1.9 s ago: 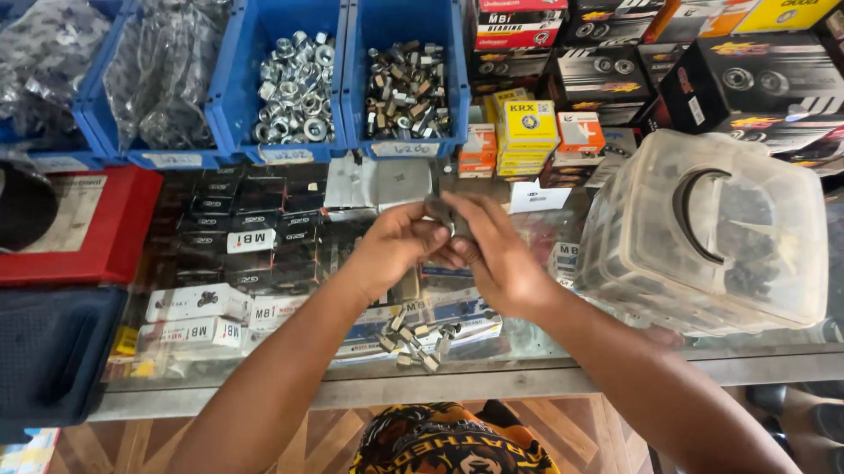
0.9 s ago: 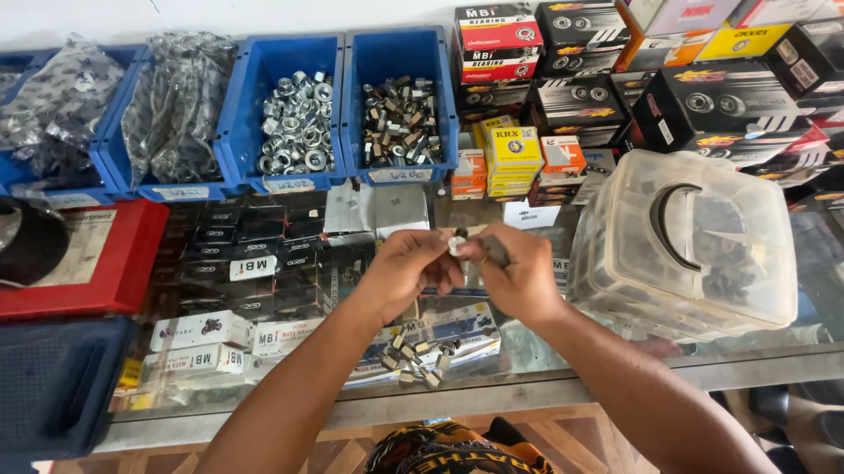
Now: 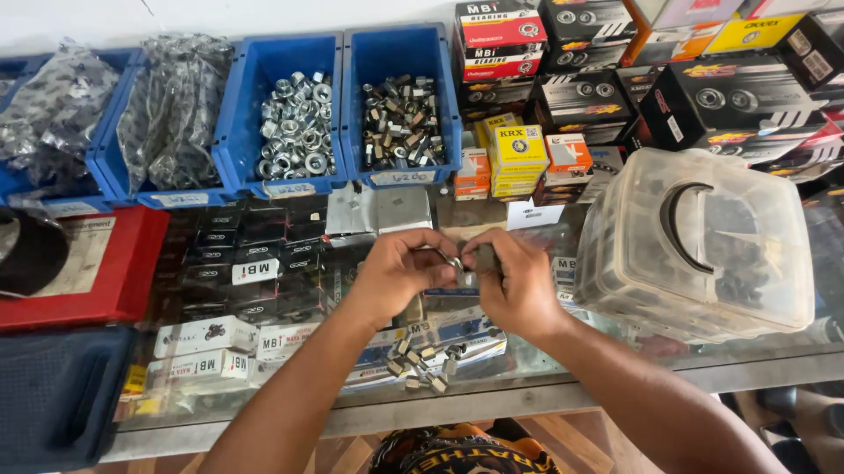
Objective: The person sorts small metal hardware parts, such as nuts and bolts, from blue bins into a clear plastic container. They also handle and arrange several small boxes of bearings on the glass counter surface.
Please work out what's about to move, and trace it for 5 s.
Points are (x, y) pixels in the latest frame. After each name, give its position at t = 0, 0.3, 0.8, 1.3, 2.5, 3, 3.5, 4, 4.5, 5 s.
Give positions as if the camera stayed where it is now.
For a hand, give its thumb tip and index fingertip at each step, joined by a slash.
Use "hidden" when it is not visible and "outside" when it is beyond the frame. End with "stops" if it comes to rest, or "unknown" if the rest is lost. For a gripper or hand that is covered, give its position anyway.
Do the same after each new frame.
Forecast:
dark gray-brown rag: (487, 259) (499, 245) (482, 245) (468, 259) (459, 250) (478, 232) (469, 236) (470, 239) (452, 259) (469, 230)
silver hex bolt: (454, 262) (409, 281) hidden hidden hidden hidden hidden hidden hidden hidden
silver hex bolt: hidden hidden hidden hidden hidden hidden hidden (443, 300) (420, 262) (400, 230)
left hand: (456, 273)/(454, 252) (411, 291)/(409, 275) (380, 255)/(381, 232) (390, 374)/(386, 344) (447, 292)/(446, 289) (428, 212)/(434, 230) (456, 371)/(439, 330) (435, 313)/(437, 298) (455, 283)/(444, 236) (404, 218)/(404, 209)
right hand: (467, 253)/(464, 254) (476, 241)/(475, 240) (461, 246)/(469, 221) (474, 285)/(454, 229) (454, 252)/(444, 225) (475, 246)/(471, 214) (457, 238)/(460, 213) (459, 243)/(459, 225) (440, 272)/(444, 263) (462, 245)/(451, 228)

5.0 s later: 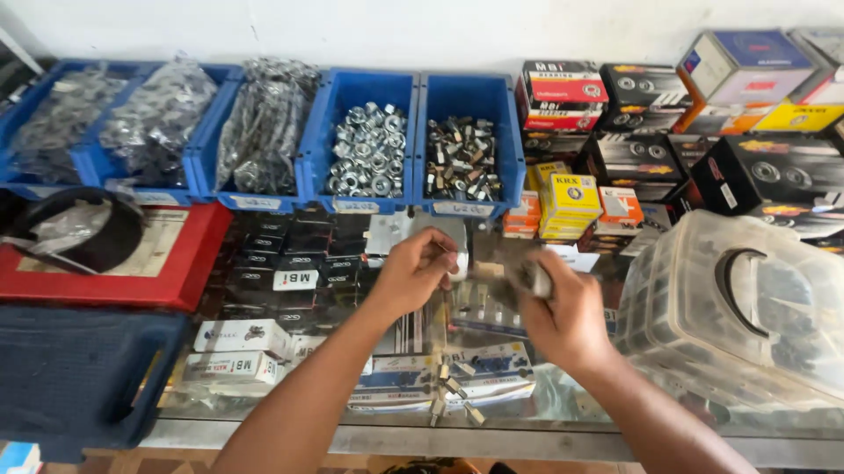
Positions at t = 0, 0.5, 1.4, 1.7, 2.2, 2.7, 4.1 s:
dark gray-brown rag: (530, 276) (418, 68) (485, 293) (495, 295) (516, 268) (505, 275) (505, 284)
left hand: (455, 257)/(455, 248) (454, 260)/(454, 250) (471, 297)/(472, 276) (464, 290)/(457, 271) (422, 234)/(421, 227) (476, 366)/(463, 352) (435, 252)/(433, 241)
right hand: (521, 290)/(513, 272) (397, 66)/(394, 69) (502, 308)/(489, 296) (506, 314)/(475, 268) (508, 291)/(513, 254) (513, 284)/(499, 255) (501, 291)/(497, 275)

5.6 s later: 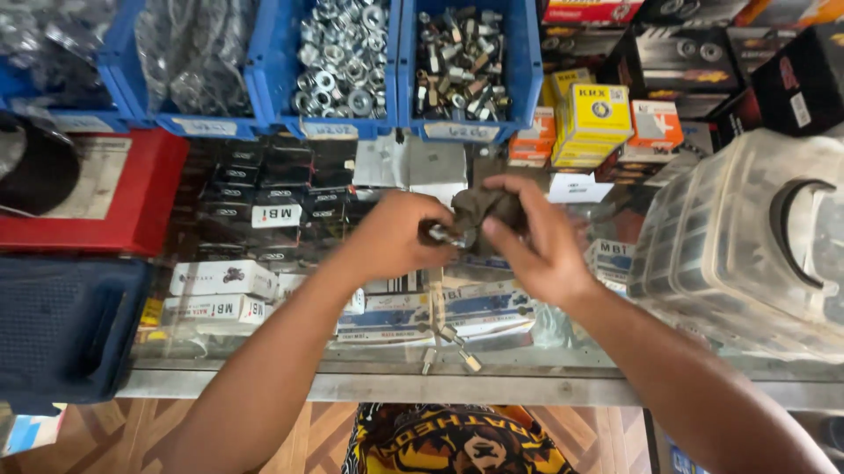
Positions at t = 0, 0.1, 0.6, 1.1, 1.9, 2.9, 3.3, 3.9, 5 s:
dark gray-brown rag: (485, 213) (473, 215) (475, 265) (473, 247) (480, 221) (464, 253) (489, 236) (491, 228) (446, 268)
left hand: (451, 260)/(453, 241) (472, 234)/(462, 221) (468, 281)/(489, 253) (469, 275)/(486, 224) (406, 168)/(419, 161) (437, 269)/(436, 260) (444, 242)/(443, 235) (418, 61)/(462, 41) (451, 278)/(438, 259)
right hand: (492, 228)/(489, 184) (458, 261)/(463, 183) (450, 302)/(492, 264) (488, 264)/(476, 244) (492, 237)/(495, 207) (459, 277)/(453, 241) (481, 242)/(481, 225) (480, 235)/(482, 215) (461, 262)/(459, 249)

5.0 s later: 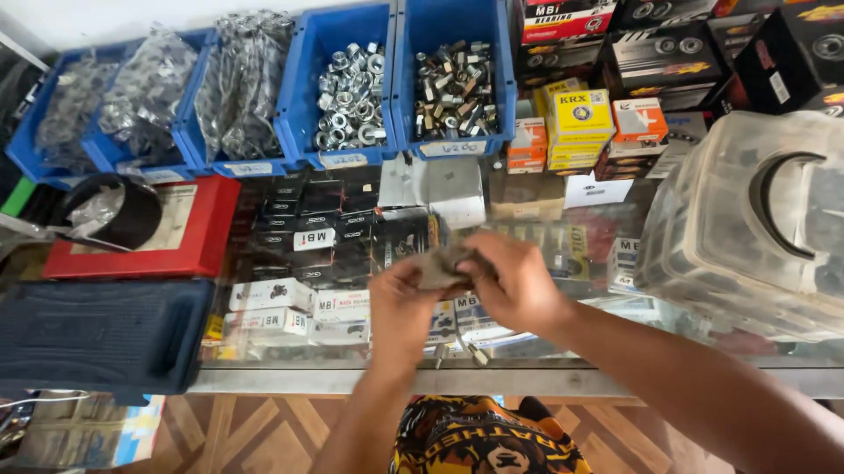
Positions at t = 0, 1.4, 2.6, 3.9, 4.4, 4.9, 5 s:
dark gray-brown rag: (446, 267) (475, 218) (452, 281) (490, 248) (535, 325) (569, 384) (561, 390)
silver hex bolt: (479, 355) (479, 355) (479, 355) hidden hidden hidden (532, 404)
left hand: (458, 279)/(446, 263) (380, 76)/(375, 56) (449, 287)/(430, 275) (482, 376)/(492, 369) unknown
right hand: (458, 261)/(456, 250) (481, 228)/(481, 212) (444, 299)/(449, 272) (483, 255)/(481, 224) (536, 276)/(542, 272) (564, 384)/(555, 364) (567, 385)/(554, 363)

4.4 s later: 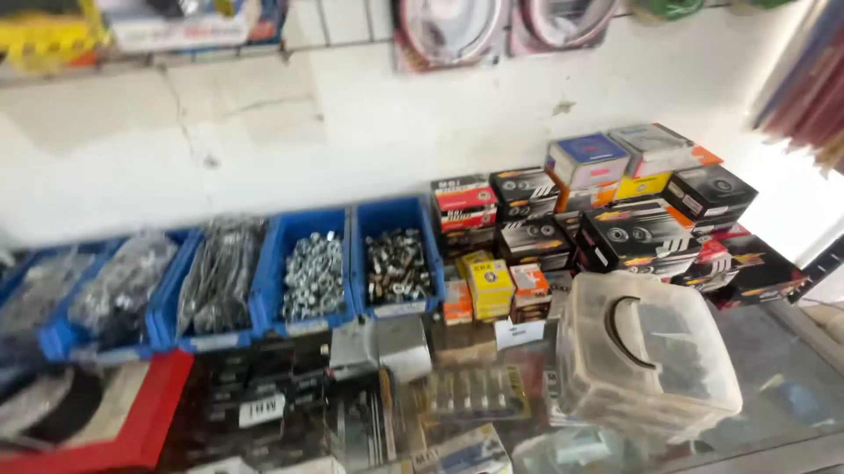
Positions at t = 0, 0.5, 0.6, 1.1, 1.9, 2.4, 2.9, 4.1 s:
dark gray-brown rag: outside outside outside (753, 461) outside (347, 457) (324, 400) (354, 372)
clear plastic container with black handle: (644, 353) (644, 353) (644, 353) (644, 353) (389, 461) outside (239, 458) (210, 472)
right hand: (489, 444)/(493, 440) outside outside (748, 438)/(729, 456) outside outside/(347, 422) (320, 454)/(307, 425) (361, 400)/(356, 391)

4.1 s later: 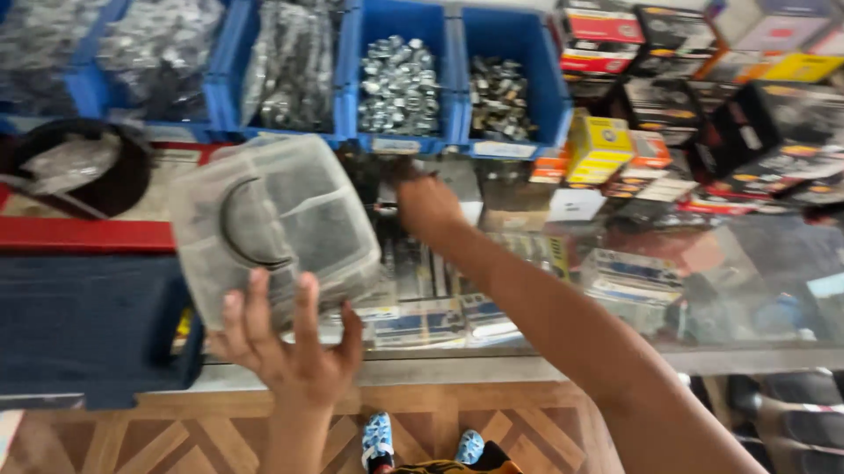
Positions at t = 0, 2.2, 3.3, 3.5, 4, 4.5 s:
dark gray-brown rag: (406, 174) (840, 286) (728, 324) (643, 305) (679, 285) (673, 281)
clear plastic container with black handle: (274, 234) (293, 205) stops
yellow KRX bearing box: (605, 136) (605, 136) (652, 314) (654, 322) (657, 315) (657, 311)
left hand: (342, 301)/(309, 276) (548, 260)/(540, 231) (659, 349)/(633, 272) (664, 351)/(629, 258) (670, 350)/(648, 284) (684, 333)/(641, 279)
right hand: (409, 204)/(404, 194) outside/(839, 300) (730, 341)/(718, 320) (654, 314)/(650, 309) (683, 308)/(676, 303) (681, 354)/(693, 309)

